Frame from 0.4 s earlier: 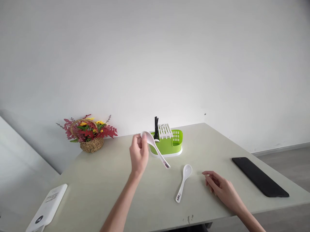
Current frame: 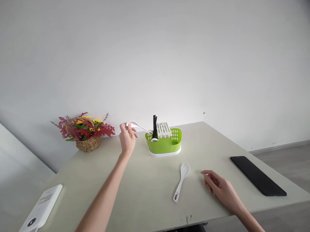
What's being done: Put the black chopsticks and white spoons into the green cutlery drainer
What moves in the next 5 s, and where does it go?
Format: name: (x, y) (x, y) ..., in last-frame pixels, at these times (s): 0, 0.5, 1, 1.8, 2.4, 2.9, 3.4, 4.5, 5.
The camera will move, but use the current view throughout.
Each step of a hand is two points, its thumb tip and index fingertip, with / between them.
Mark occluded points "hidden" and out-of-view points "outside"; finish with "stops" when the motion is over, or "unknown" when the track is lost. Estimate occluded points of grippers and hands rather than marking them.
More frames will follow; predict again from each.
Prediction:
white plastic spoon: (140, 127) (146, 136) (150, 140) stops
white plastic spoon: (181, 181) (181, 181) (181, 181) (188, 169) (151, 130) (141, 130) (144, 135) (169, 123) (169, 123)
green cutlery drainer: (164, 143) (164, 143) (164, 143) (164, 143) (164, 143) (164, 143) (164, 143) (184, 133) (188, 130)
left hand: (131, 125)/(130, 128) (141, 139)/(143, 137) (145, 142)/(147, 138) (187, 174)/(186, 169) (152, 129)/(145, 123) (143, 130)/(138, 126) (146, 136)/(144, 132) (184, 144)/(173, 133) (186, 144)/(173, 132)
right hand: (204, 176)/(201, 174) (204, 175)/(201, 175) (204, 175)/(202, 176) (204, 175)/(201, 175) (205, 175)/(201, 175) (204, 176)/(202, 175) (205, 177)/(203, 175) (198, 175)/(198, 176) (198, 174)/(199, 178)

